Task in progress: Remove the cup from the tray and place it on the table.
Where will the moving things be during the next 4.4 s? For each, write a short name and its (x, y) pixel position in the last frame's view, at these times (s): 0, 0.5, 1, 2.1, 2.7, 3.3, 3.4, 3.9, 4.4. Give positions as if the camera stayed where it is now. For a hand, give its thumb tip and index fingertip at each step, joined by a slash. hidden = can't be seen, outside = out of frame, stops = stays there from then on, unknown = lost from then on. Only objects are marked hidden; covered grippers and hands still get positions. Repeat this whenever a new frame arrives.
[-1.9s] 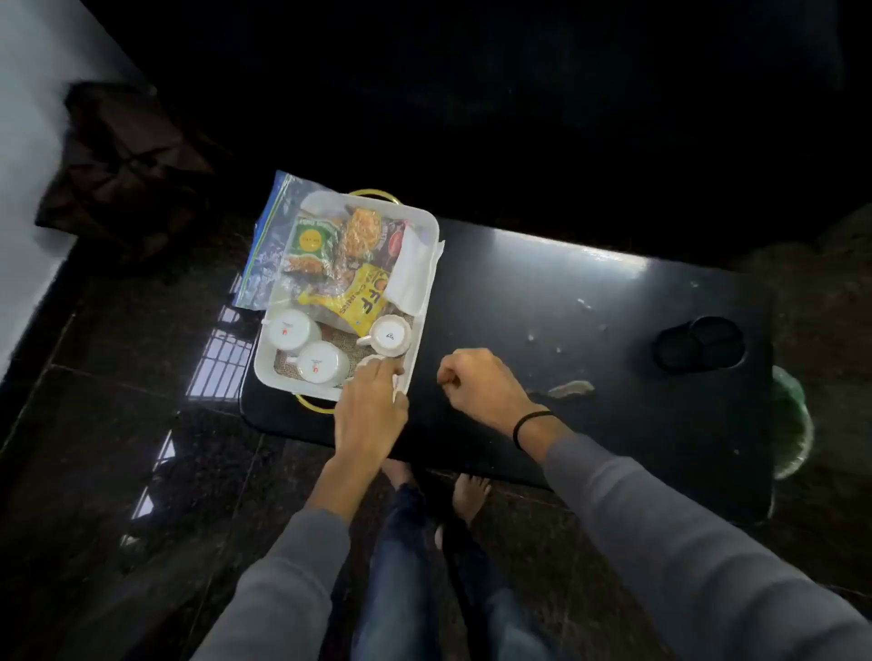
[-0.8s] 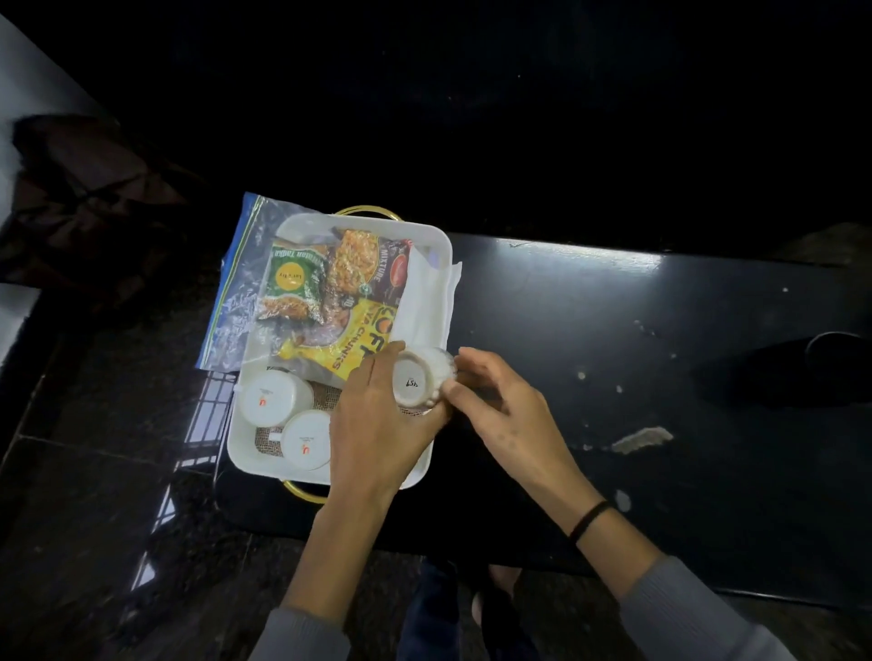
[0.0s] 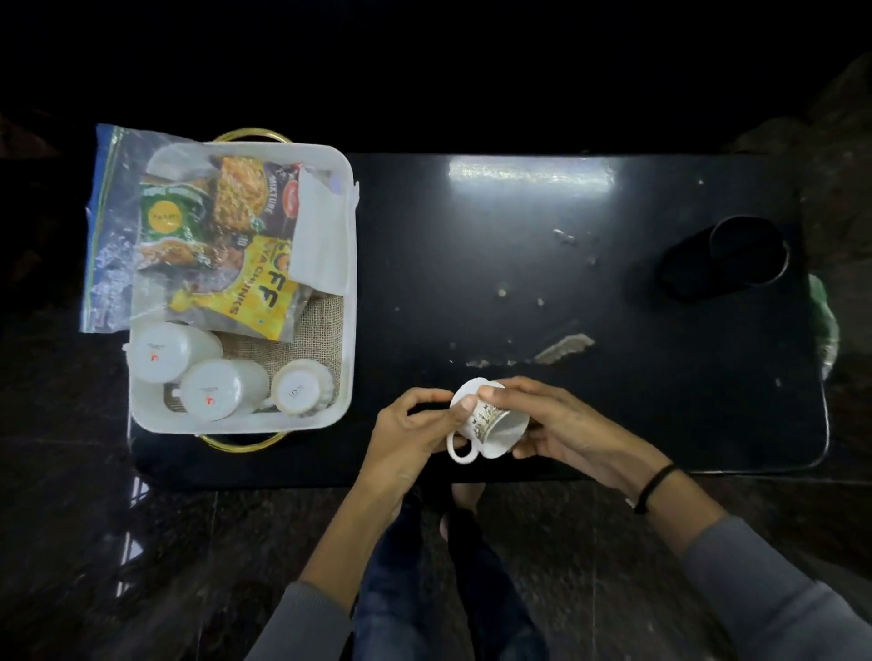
small patterned white teacup: (301, 387) (301, 387) (301, 387) (321, 383) (338, 341) (549, 323) (589, 340) (593, 417) (590, 423)
left hand: (475, 402)/(459, 399) (471, 404)/(476, 401) (472, 401)/(476, 397) (323, 404)/(304, 342) (366, 353)/(331, 305) (567, 352)/(535, 298) (585, 376)/(549, 313) (579, 438)/(575, 364) (581, 449)/(582, 383)
right hand: (483, 394)/(472, 398) (496, 393)/(498, 412) (504, 385)/(509, 419) (324, 380)/(317, 366) (358, 334)/(356, 334) (562, 316)/(556, 302) (586, 343)/(597, 315) (579, 446)/(592, 387) (574, 453)/(592, 395)

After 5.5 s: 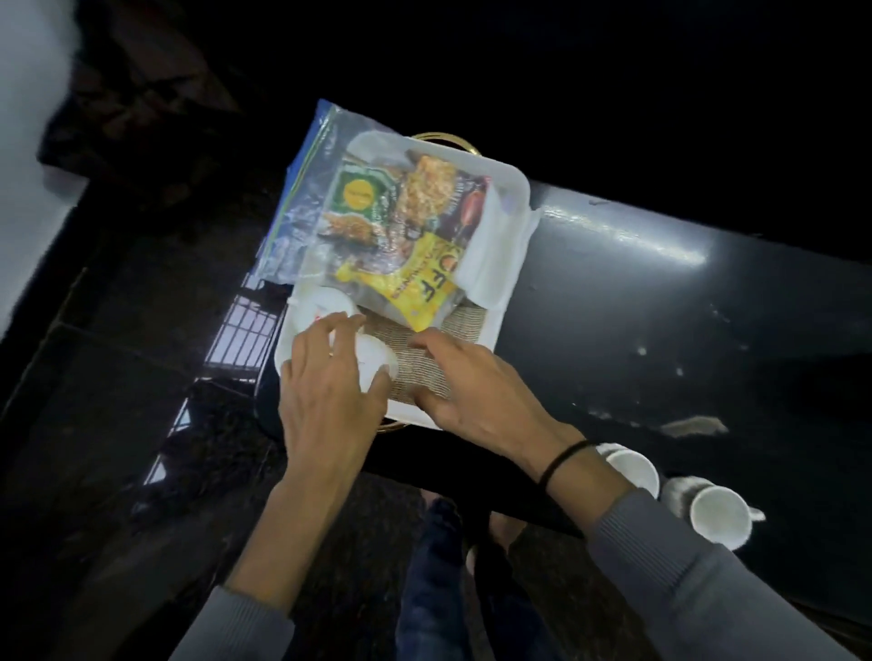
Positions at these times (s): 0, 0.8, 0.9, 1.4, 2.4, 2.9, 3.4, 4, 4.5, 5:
white mug: (371, 361) (403, 359) (430, 353) (601, 358) (636, 397) stops
white mug: (327, 308) (327, 308) (327, 308) (327, 308) (327, 308) (327, 308) (335, 315) (346, 323) (445, 321) (633, 321)
left hand: (384, 375)/(359, 328) (360, 377)/(374, 337) (386, 364)/(396, 339) (564, 370)/(570, 347) (607, 387)/(602, 394) (586, 366)/(568, 346) (378, 328)/(348, 286) (377, 337)/(324, 308) (466, 298)/(420, 316) (635, 282)/(622, 305)
right hand: (407, 385)/(408, 335) (390, 392)/(399, 329) (414, 386)/(429, 327) (614, 315)/(583, 334) (669, 361)/(654, 394) (654, 339)/(653, 358) (397, 318)/(400, 320) (368, 331)/(370, 321) (488, 287)/(454, 310) (683, 362)/(653, 342)

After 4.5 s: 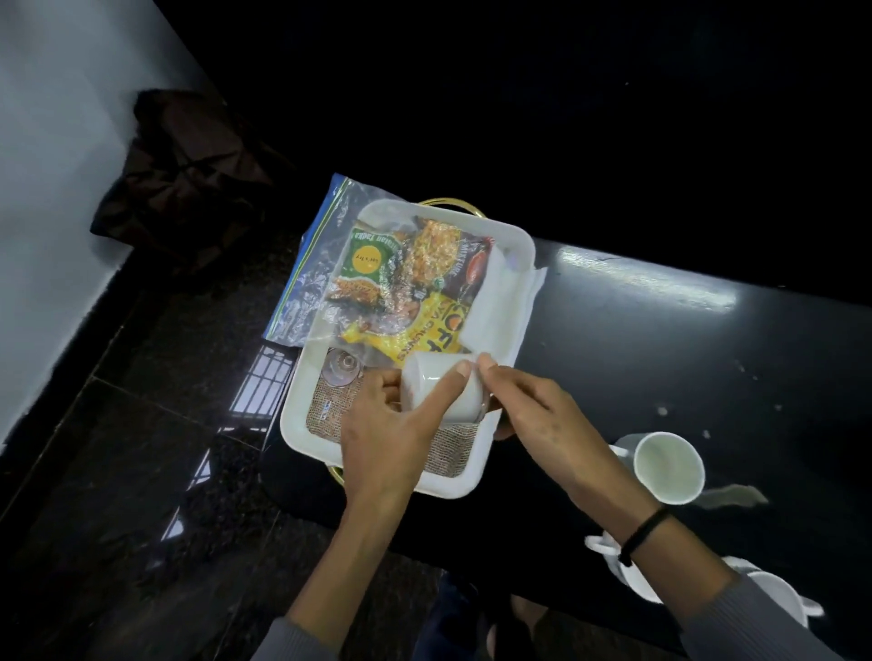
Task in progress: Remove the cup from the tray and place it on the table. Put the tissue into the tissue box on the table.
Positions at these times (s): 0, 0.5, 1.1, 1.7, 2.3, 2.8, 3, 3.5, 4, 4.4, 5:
white mug: (444, 387) (638, 386) (813, 461) (760, 492) (757, 499) (773, 507) stops
white paper tissue: (505, 309) (505, 309) (505, 309) (505, 309) (505, 309) (505, 309) (505, 309) (505, 309) (512, 305) (515, 280) (724, 389)
left hand: (463, 365)/(421, 380) (638, 348)/(631, 368) (757, 434)/(757, 423) (702, 432)/(713, 422) (686, 444)/(694, 426) (667, 431)/(674, 408) (609, 400)/(615, 378) (481, 333)/(452, 294) (486, 315)/(472, 312) (526, 301)/(504, 308) (859, 282)/(842, 293)
right hand: (485, 354)/(455, 374) (700, 434)/(665, 409) (870, 511)/(849, 480) (831, 535)/(793, 500) (831, 554)/(792, 517) (793, 525)/(767, 498) (685, 456)/(677, 440) (495, 352)/(489, 313) (505, 340)/(502, 318) (561, 321)/(556, 305) outside/(860, 329)

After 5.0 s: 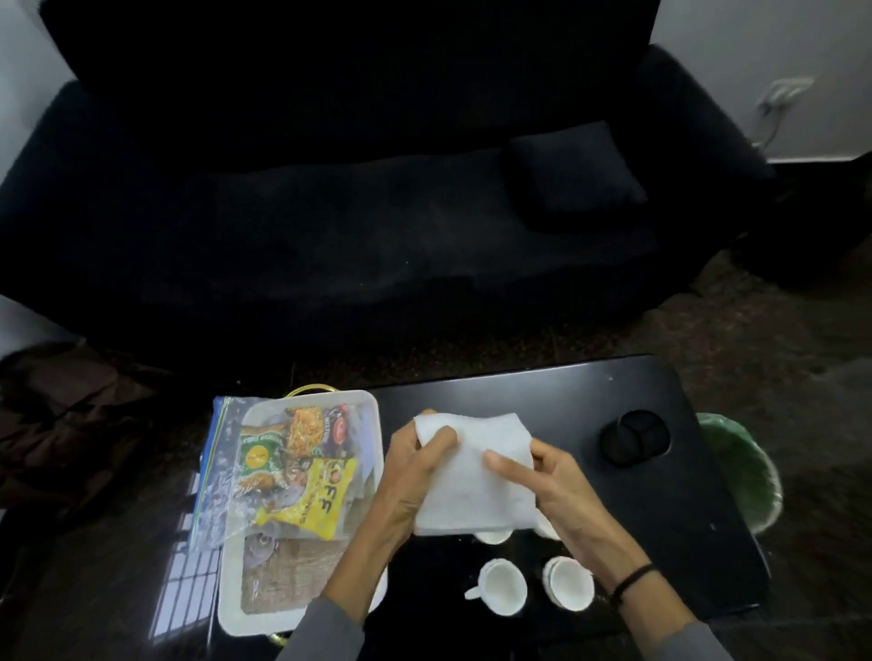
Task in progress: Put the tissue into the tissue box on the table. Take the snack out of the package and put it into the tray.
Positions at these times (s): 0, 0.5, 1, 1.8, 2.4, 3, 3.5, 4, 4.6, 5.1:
white paper tissue: (473, 472) (601, 455) (671, 444) (627, 435) (626, 427) (642, 426) stops
clear zip bag with blue seal: (277, 470) (277, 470) (277, 470) (277, 470) (277, 470) (277, 470) (277, 470) (287, 462) (269, 451) (285, 447)
yellow soya chunks packet: (312, 497) (312, 497) (312, 497) (312, 497) (312, 497) (312, 497) (312, 497) (312, 497) (285, 520) (288, 545)
dark orange mixture snack packet: (317, 431) (317, 431) (317, 431) (317, 431) (317, 431) (317, 431) (317, 431) (317, 431) (298, 430) (286, 452)
left hand: (456, 434)/(456, 438) (592, 450)/(585, 434) (623, 442)/(627, 442) (600, 446)/(605, 449) (611, 445)/(618, 449) (465, 461)/(471, 448) (297, 480)/(299, 467) (214, 489)/(184, 484) (225, 504)/(216, 489) (255, 492)/(261, 474)
right hand: (490, 452)/(482, 440) (631, 464)/(616, 443) (728, 446)/(710, 433) (671, 425)/(664, 422) (640, 425)/(651, 412) (474, 439)/(473, 431) (310, 468)/(309, 465) (271, 470)/(270, 474) (226, 479)/(240, 492) (277, 469)/(282, 485)

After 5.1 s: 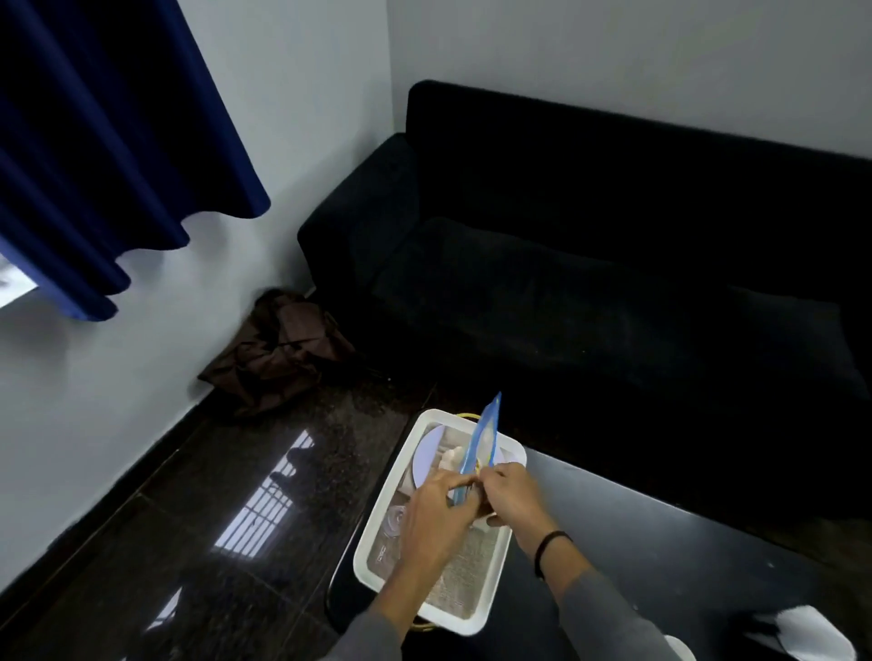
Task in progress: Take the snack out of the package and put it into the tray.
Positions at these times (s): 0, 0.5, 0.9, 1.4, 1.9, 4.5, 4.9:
clear zip bag with blue seal: (477, 457) (463, 496) (457, 474) (465, 450) (480, 469) (494, 463) (452, 498)
green snack packet: hidden hidden hidden hidden hidden (529, 447) (576, 482)
yellow soya chunks packet: (454, 533) (468, 562) (449, 535) (427, 497) (514, 517) (454, 420) (416, 466)
dark orange mixture snack packet: (473, 461) (469, 477) (452, 453) (453, 419) (469, 450) (448, 504) (413, 540)
left hand: (487, 481)/(486, 470) (429, 483)/(438, 449) (394, 450)/(399, 416) (419, 426)/(438, 380) (472, 431)/(451, 374) (423, 441)/(423, 460) (392, 477)/(394, 498)
right hand: (485, 471)/(478, 485) (501, 466)/(502, 489) (541, 458)/(537, 479) (503, 476)/(498, 444) (496, 415)/(467, 410) (553, 449)/(545, 459) (563, 485)/(571, 478)

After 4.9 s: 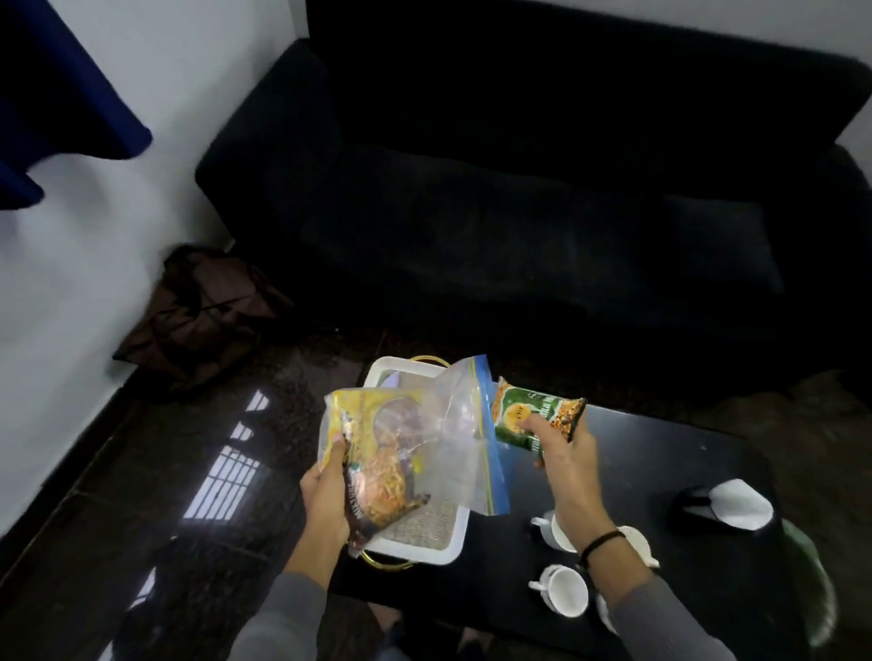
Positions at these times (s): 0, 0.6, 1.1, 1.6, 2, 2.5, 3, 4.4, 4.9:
clear zip bag with blue seal: (416, 446) (379, 474) (385, 463) (415, 461) (397, 437) (367, 423) (344, 417) (409, 438) (422, 446)
green snack packet: (537, 416) (479, 399) (435, 384) (438, 389) (438, 389) (438, 389) (438, 389) hidden hidden
yellow soya chunks packet: (373, 421) (343, 440) (352, 429) (382, 419) (417, 415) (495, 404) (481, 442) (419, 399) (419, 399)
dark orange mixture snack packet: (380, 493) (337, 505) (345, 491) (365, 486) (362, 480) (349, 472) (335, 471) (380, 472) (408, 445)
left hand: (348, 438)/(354, 460) (315, 451)/(315, 470) (324, 439)/(321, 452) (344, 426)/(355, 435) (327, 437)/(343, 447) (324, 438)/(330, 445) (304, 446)/(326, 443) (348, 426)/(352, 433) (350, 419)/(369, 439)
right hand: (525, 420)/(532, 412) (473, 400)/(481, 398) (451, 402)/(453, 401) (412, 431)/(402, 428) (438, 396)/(429, 415) (482, 406)/(494, 402) (474, 439)/(485, 438) (403, 459)/(403, 451) (429, 445)/(455, 454)

